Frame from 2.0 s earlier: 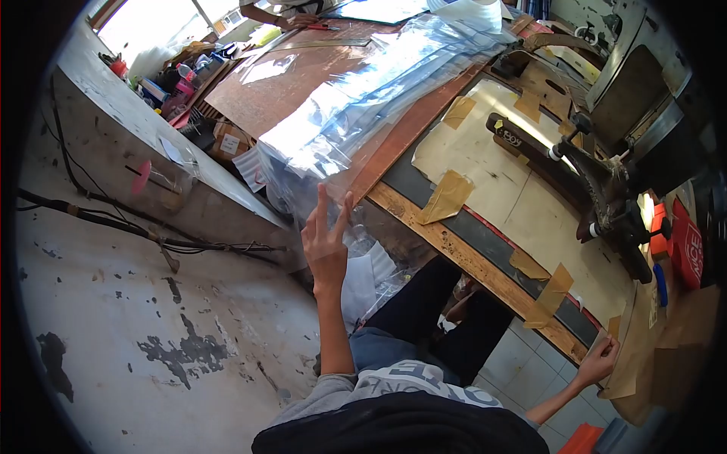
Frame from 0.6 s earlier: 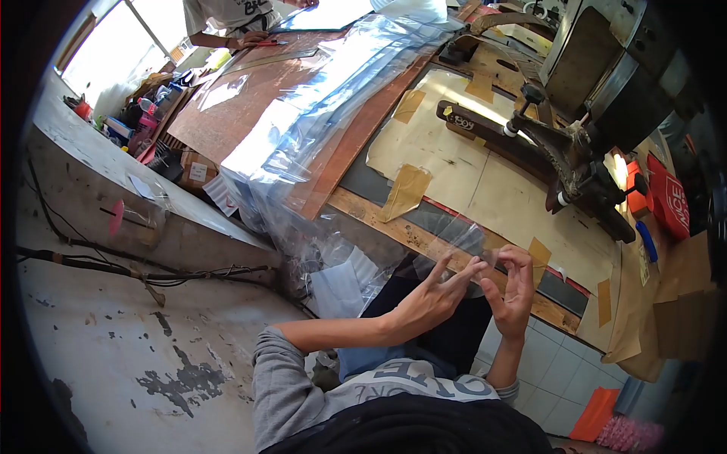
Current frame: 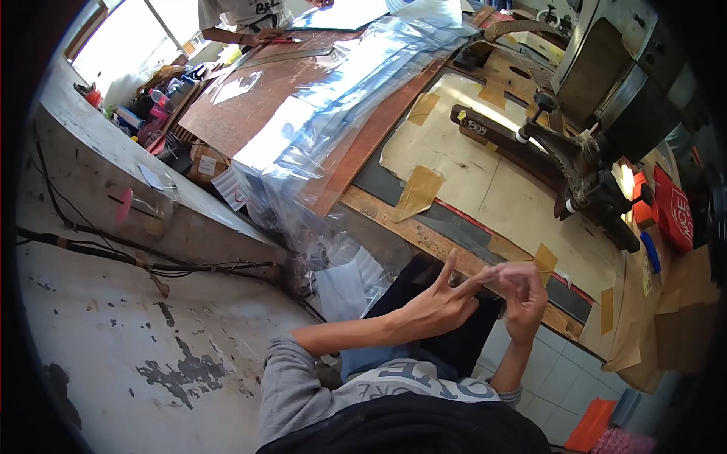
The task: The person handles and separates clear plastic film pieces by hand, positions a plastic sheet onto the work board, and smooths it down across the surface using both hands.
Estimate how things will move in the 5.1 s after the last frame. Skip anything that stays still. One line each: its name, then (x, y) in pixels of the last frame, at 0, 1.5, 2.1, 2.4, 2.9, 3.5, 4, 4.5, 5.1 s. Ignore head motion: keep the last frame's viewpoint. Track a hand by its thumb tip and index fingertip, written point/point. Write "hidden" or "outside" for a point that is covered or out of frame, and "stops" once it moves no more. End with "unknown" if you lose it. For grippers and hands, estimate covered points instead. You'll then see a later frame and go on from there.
clear plastic film sheet: (483, 272) (450, 343) (462, 339) (477, 336) (515, 341) (535, 331) (535, 323) (522, 259) (548, 272)
left hand: (463, 307)/(463, 298) (420, 276)/(404, 254) (409, 315)/(418, 278) (409, 304)/(418, 290) (499, 301)/(534, 288) (536, 294)/(562, 287) (551, 292)/(568, 288) (446, 129)/(495, 111) (435, 182)/(460, 163)
right hand: (503, 278)/(505, 274) (534, 383)/(531, 379) (519, 380)/(525, 376) (530, 374)/(529, 371) (535, 364)/(531, 356) (552, 333)/(550, 342) (546, 314)/(551, 330) (520, 368)/(534, 356) (628, 329)/(630, 295)

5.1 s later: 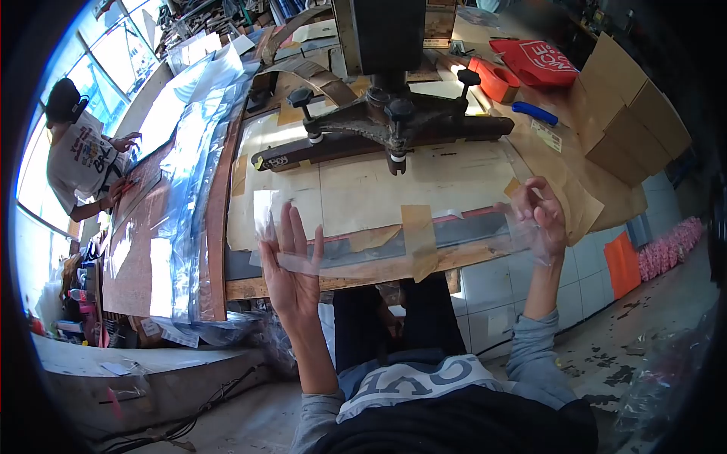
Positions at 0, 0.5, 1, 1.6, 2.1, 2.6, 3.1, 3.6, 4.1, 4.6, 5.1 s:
clear plastic film sheet: (398, 241) (393, 232) (402, 265) (418, 256) (417, 247) (409, 252) (409, 252) (429, 249) (420, 231) (397, 203) (384, 206)
left hand: (260, 243)/(268, 212) (263, 247)/(271, 218) (260, 247)/(262, 221) (340, 267)/(332, 253) (325, 226)/(313, 204) (328, 276)/(299, 260) (326, 275)/(306, 261) (326, 274)/(314, 265) (288, 261)/(284, 254) (291, 223)/(278, 217) (281, 221)/(282, 213)
right hand: (541, 213)/(520, 179) (507, 212)/(502, 188) (514, 253)/(509, 262) (548, 226)/(546, 227) (529, 190)/(529, 182) (521, 188)/(526, 178) (519, 189)/(526, 177) (543, 220)/(549, 200) (548, 210)/(552, 206) (515, 199)/(510, 179) (517, 198)/(503, 175)

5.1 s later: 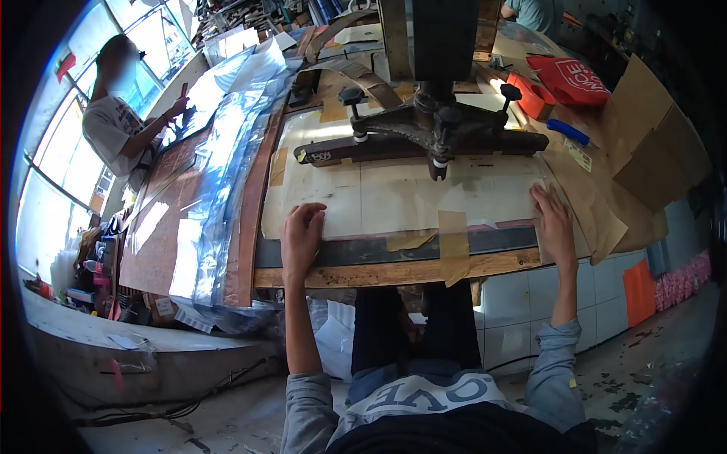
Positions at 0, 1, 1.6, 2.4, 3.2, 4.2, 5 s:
clear plastic film sheet: (423, 210) (426, 199) (420, 190) (425, 184) (421, 180) (423, 185) (426, 189)
left hand: (320, 214)/(321, 207) (315, 192)/(315, 184) (315, 189)/(315, 182) (318, 183)/(316, 179) (317, 179)/(309, 180) (320, 207)/(319, 201) (317, 206)/(319, 199)
right hand: (547, 214)/(535, 189) (535, 191)/(525, 172) (536, 184)/(521, 163) (535, 177)/(525, 158) (534, 174)/(530, 160) (541, 201)/(537, 194) (535, 200)/(532, 190)

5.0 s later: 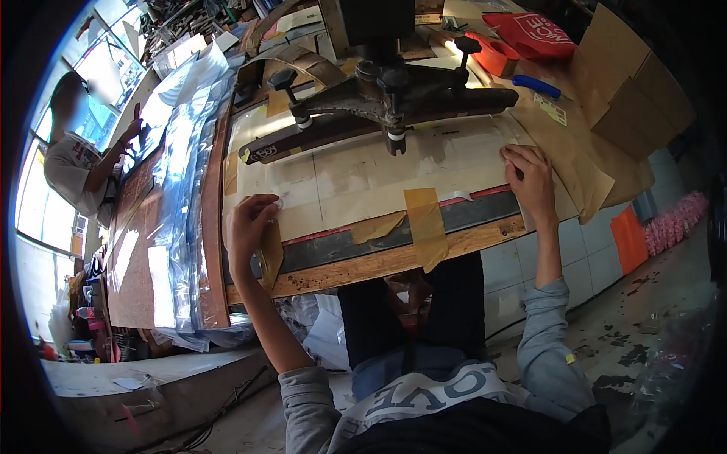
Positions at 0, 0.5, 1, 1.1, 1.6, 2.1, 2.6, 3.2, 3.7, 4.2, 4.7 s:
right hand: (511, 162)/(506, 152) (512, 162)/(506, 151) (511, 160)/(505, 149) (511, 160)/(505, 149) (513, 162)/(508, 153) (512, 160)/(508, 151) (510, 160)/(505, 149) (500, 155)/(495, 131) (494, 144)/(492, 121) stops

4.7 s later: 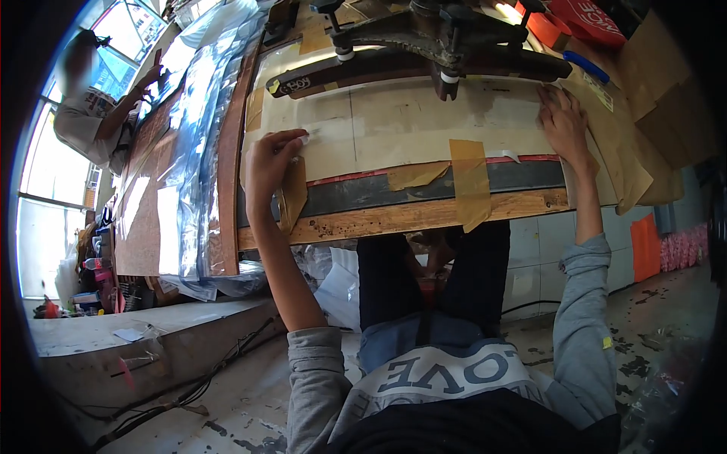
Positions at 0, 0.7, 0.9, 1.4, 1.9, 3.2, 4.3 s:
left hand: (298, 143)/(302, 134) (299, 146)/(303, 137) (298, 146)/(301, 137) (299, 144)/(302, 137) (300, 144)/(302, 136) (313, 182)/(303, 169) (314, 196)/(320, 188)
right hand: (545, 109)/(540, 87) (547, 109)/(542, 87) (546, 108)/(542, 88) (547, 108)/(543, 88) (549, 108)/(548, 95) (544, 161)/(541, 157) (544, 198)/(538, 169)

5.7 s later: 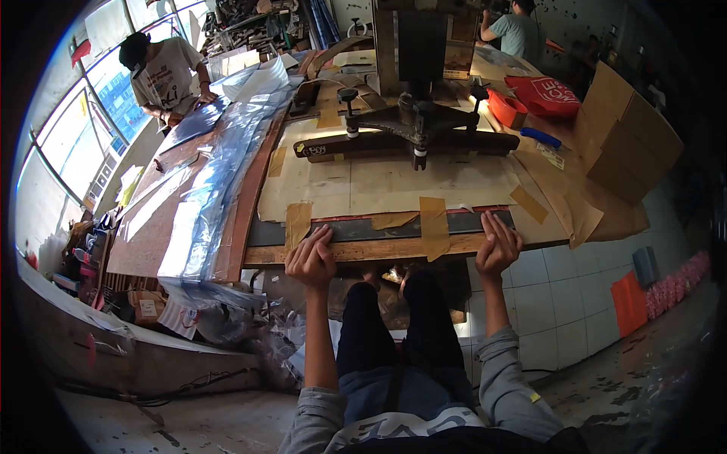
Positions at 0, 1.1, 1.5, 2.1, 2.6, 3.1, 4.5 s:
clear plastic film sheet: (406, 166) (406, 166) (406, 166) (406, 166) (406, 166) (406, 166) (411, 183)

